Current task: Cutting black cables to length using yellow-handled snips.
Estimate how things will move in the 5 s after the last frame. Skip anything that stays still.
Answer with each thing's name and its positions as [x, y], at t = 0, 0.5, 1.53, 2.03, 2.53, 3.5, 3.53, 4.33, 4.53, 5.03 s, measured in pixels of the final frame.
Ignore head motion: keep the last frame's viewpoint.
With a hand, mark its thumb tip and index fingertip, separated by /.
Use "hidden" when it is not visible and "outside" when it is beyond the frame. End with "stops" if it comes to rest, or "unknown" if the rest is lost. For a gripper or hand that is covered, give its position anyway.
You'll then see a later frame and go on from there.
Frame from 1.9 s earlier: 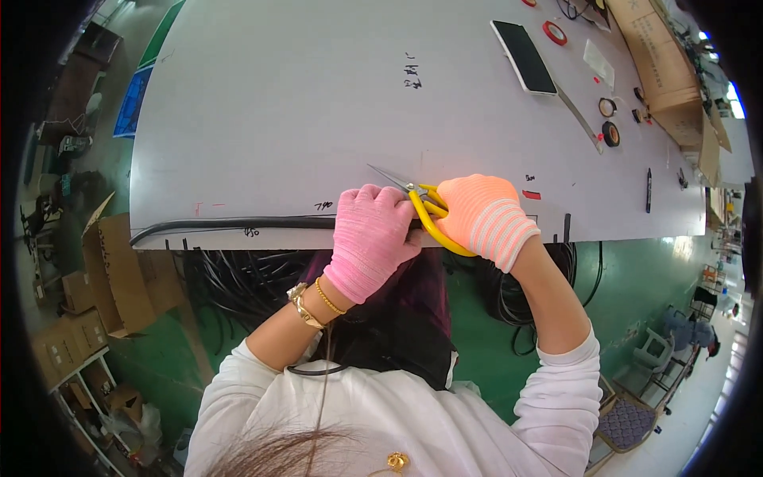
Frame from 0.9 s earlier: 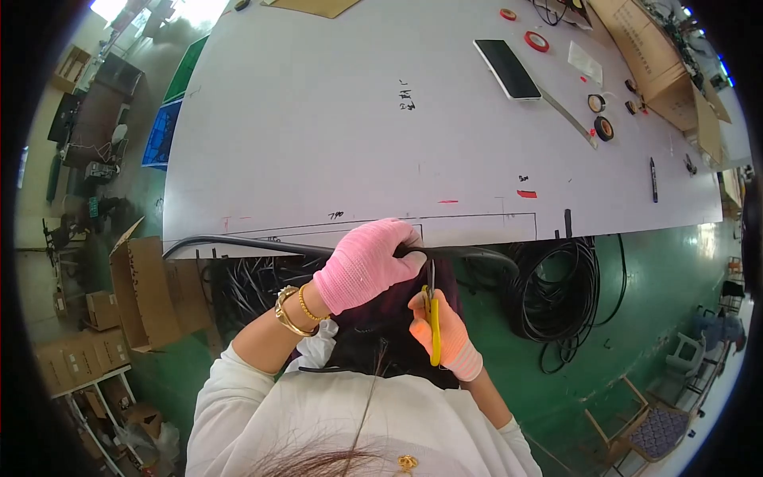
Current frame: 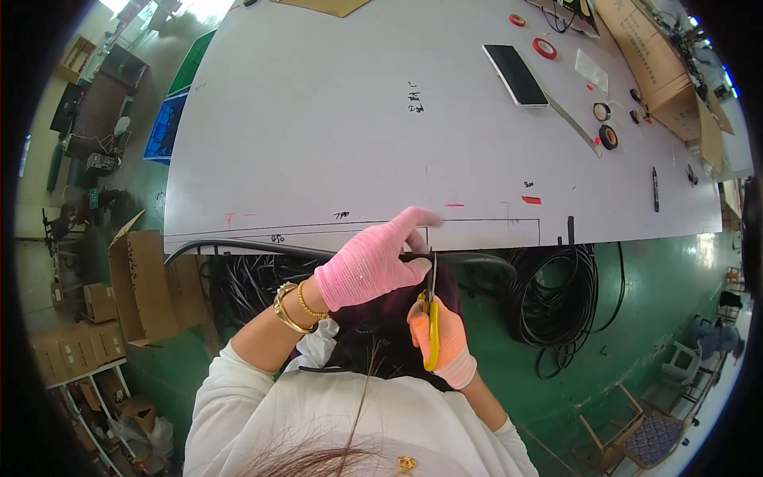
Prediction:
yellow-handled snips: [432, 310] [456, 326] [393, 264] [386, 246] [399, 226] [390, 230] [389, 229] [464, 222] [455, 214] [450, 213]
long black cable: [420, 255] [469, 268] [238, 230] [255, 223] [263, 215] [260, 220] [261, 220] [297, 238] [310, 235] [316, 237]
left hand: [416, 263]/[430, 241] [416, 271]/[451, 266] [171, 229]/[178, 217] [204, 206]/[201, 217] [206, 203]/[205, 224] [204, 208]/[201, 226] [205, 208]/[202, 226] [196, 218]/[187, 233] [193, 219]/[183, 235] [191, 220]/[182, 237]
right hand: [413, 307]/[409, 316] [423, 330]/[439, 326] [384, 259]/[379, 243] [385, 250]/[377, 237] [396, 239]/[389, 223] [390, 245]/[385, 225] [389, 246]/[384, 226] [455, 251]/[465, 250] [446, 236]/[473, 233] [448, 233]/[475, 221]

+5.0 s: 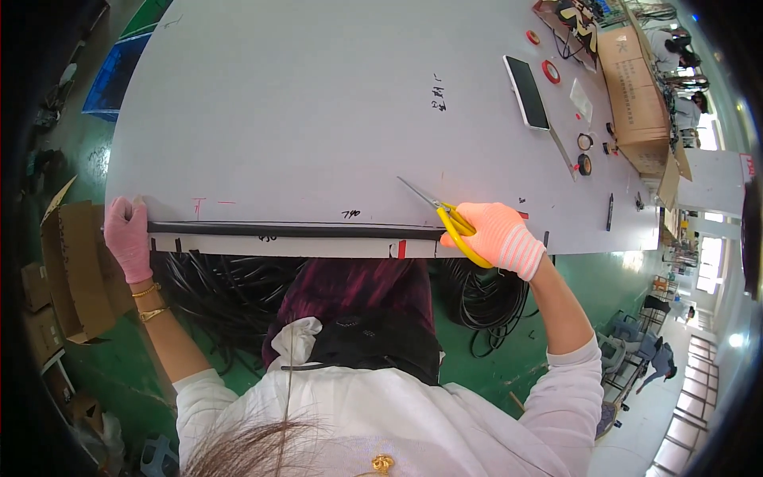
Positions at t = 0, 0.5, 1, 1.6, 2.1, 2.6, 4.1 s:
yellow-handled snips: [447, 216] [446, 214] [439, 214] [431, 212] [512, 246] [426, 317] [427, 329]
long black cable: [304, 231] [306, 229] [306, 230] [311, 225] [321, 226] [321, 265] [459, 285]
left hand: [135, 198]/[125, 221] [136, 197]/[125, 219] [132, 198]/[123, 219] [423, 240]/[419, 225] [414, 233]/[411, 224] [429, 267]/[425, 260] [431, 288]/[450, 285]
right hand: [445, 236]/[469, 227] [442, 237]/[470, 229] [449, 229]/[465, 225] [439, 225]/[457, 219] [478, 243]/[483, 240] [399, 340]/[403, 316] [407, 337]/[419, 334]

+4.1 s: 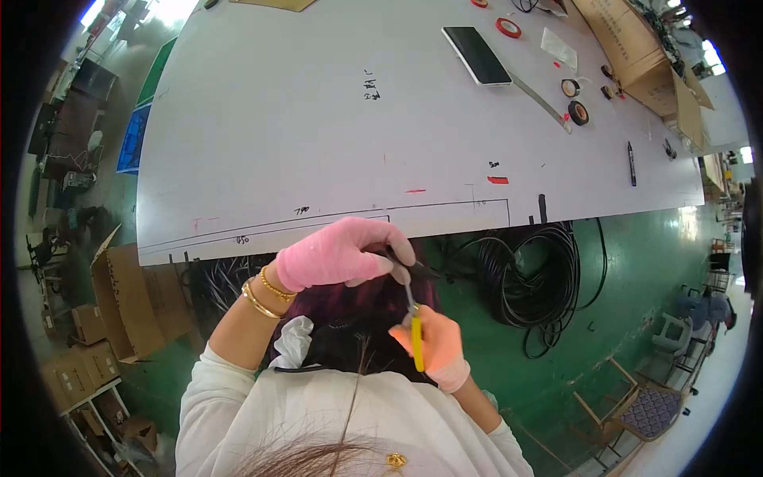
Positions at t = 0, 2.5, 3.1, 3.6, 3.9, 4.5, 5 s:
yellow-handled snips: [415, 322] hidden [598, 316] [330, 287] [308, 273] [290, 242] [307, 230]
long black cable: [411, 265] outside [372, 252] [252, 279] [237, 263] [223, 240] [235, 237]

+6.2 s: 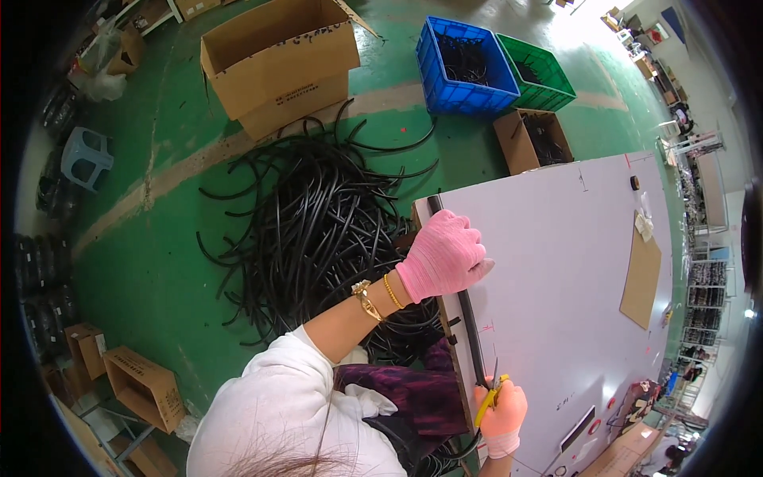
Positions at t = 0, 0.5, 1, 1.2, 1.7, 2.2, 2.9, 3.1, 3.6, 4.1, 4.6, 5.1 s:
yellow-handled snips: [491, 394] [489, 394] [487, 392] [485, 390] [484, 390] [498, 465] [496, 446] [490, 438] [489, 437] [494, 431] [495, 428] outside
long black cable: [471, 328] [470, 327] [470, 324] [469, 323] [463, 332] [469, 384] [469, 386] [463, 384] [464, 383] [465, 381] [478, 392] [487, 395]
left hand: [488, 265]/[465, 263] [486, 264]/[464, 262] [484, 262]/[462, 262] [484, 262]/[463, 261] [465, 252]/[453, 255] [455, 226]/[439, 225] [449, 201]/[427, 198] [446, 199]/[426, 195] [445, 197]/[424, 194] [487, 348]/[499, 340] [476, 439]/[487, 433] [482, 436]/[487, 434]
right hand: [478, 393]/[490, 386] [475, 392]/[492, 396] [475, 391]/[490, 390] [473, 388]/[490, 390] [470, 393]/[484, 383] [480, 470]/[479, 467] [485, 456]/[488, 459] [481, 448]/[486, 453] [480, 448]/[487, 452] [485, 445]/[490, 448] [489, 442]/[491, 440] outside

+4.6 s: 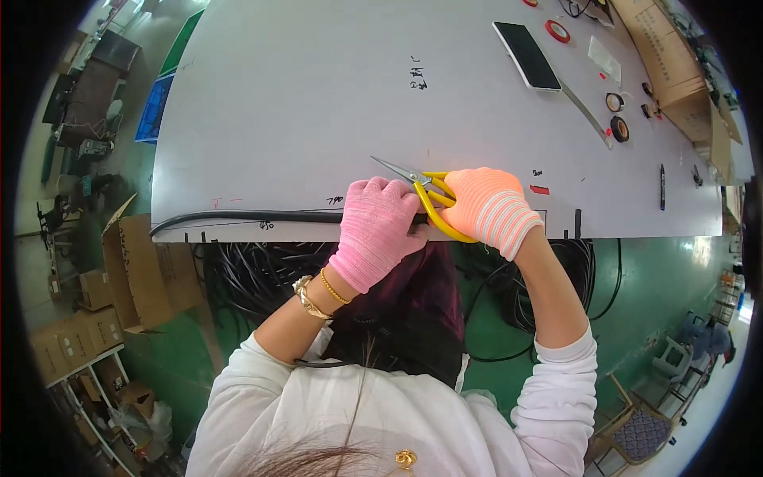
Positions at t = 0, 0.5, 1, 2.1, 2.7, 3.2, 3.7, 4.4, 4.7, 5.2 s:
yellow-handled snips: [423, 191] [505, 277] [436, 302] [398, 299] [441, 310] [401, 268] [269, 286] [369, 259] [389, 225] [382, 213]
long black cable: [310, 216] [312, 207] [310, 252] [421, 249] [437, 248] [342, 244] [202, 251] [238, 218] [252, 207] [248, 201]
left hand: [418, 225]/[410, 209] [413, 217]/[414, 208] [422, 254]/[422, 245] [414, 265]/[439, 261] [382, 237]/[393, 244] [215, 248]/[207, 230] [297, 277]/[300, 269] [192, 199]/[179, 192] [205, 185]/[203, 204] [191, 188]/[193, 206]
right hand: [435, 208]/[457, 197] [465, 289]/[469, 289] [407, 314]/[417, 301] [383, 305]/[390, 299] [424, 310]/[436, 305] [404, 279]/[422, 276] [281, 295]/[286, 267] [365, 265]/[375, 251] [380, 235]/[393, 220] [384, 221]/[384, 210]

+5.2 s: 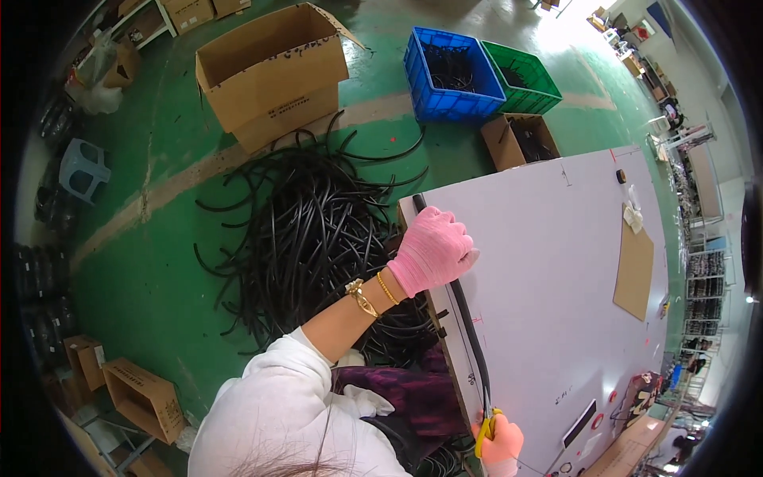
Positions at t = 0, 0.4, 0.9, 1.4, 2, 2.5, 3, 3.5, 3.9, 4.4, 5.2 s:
yellow-handled snips: [485, 425] [485, 423] [483, 421] [478, 421] [498, 450] [491, 436] [493, 429] [494, 428] outside [419, 460] [424, 463]
long black cable: [469, 324] [469, 326] [465, 325] [463, 337] [469, 379] [464, 380] [459, 379] [472, 387] [473, 389] [474, 410] [472, 413]
left hand: [472, 252]/[451, 255] [470, 249]/[451, 254] [469, 246]/[450, 251] [455, 245]/[445, 245] [438, 214]/[421, 209] [436, 206]/[416, 202] [472, 362]/[493, 354] [478, 436]/[486, 429] [480, 432]/[484, 428] [472, 450]/[476, 444] [473, 453]/[481, 448]
right hand: [480, 427]/[489, 426] [474, 426]/[486, 418] [473, 424]/[489, 424] [465, 427]/[483, 421] [485, 457]/[486, 462] [484, 445]/[490, 451] [483, 441]/[490, 448] [491, 438]/[490, 445] outside [413, 455]/[410, 448] [421, 455]/[413, 454]

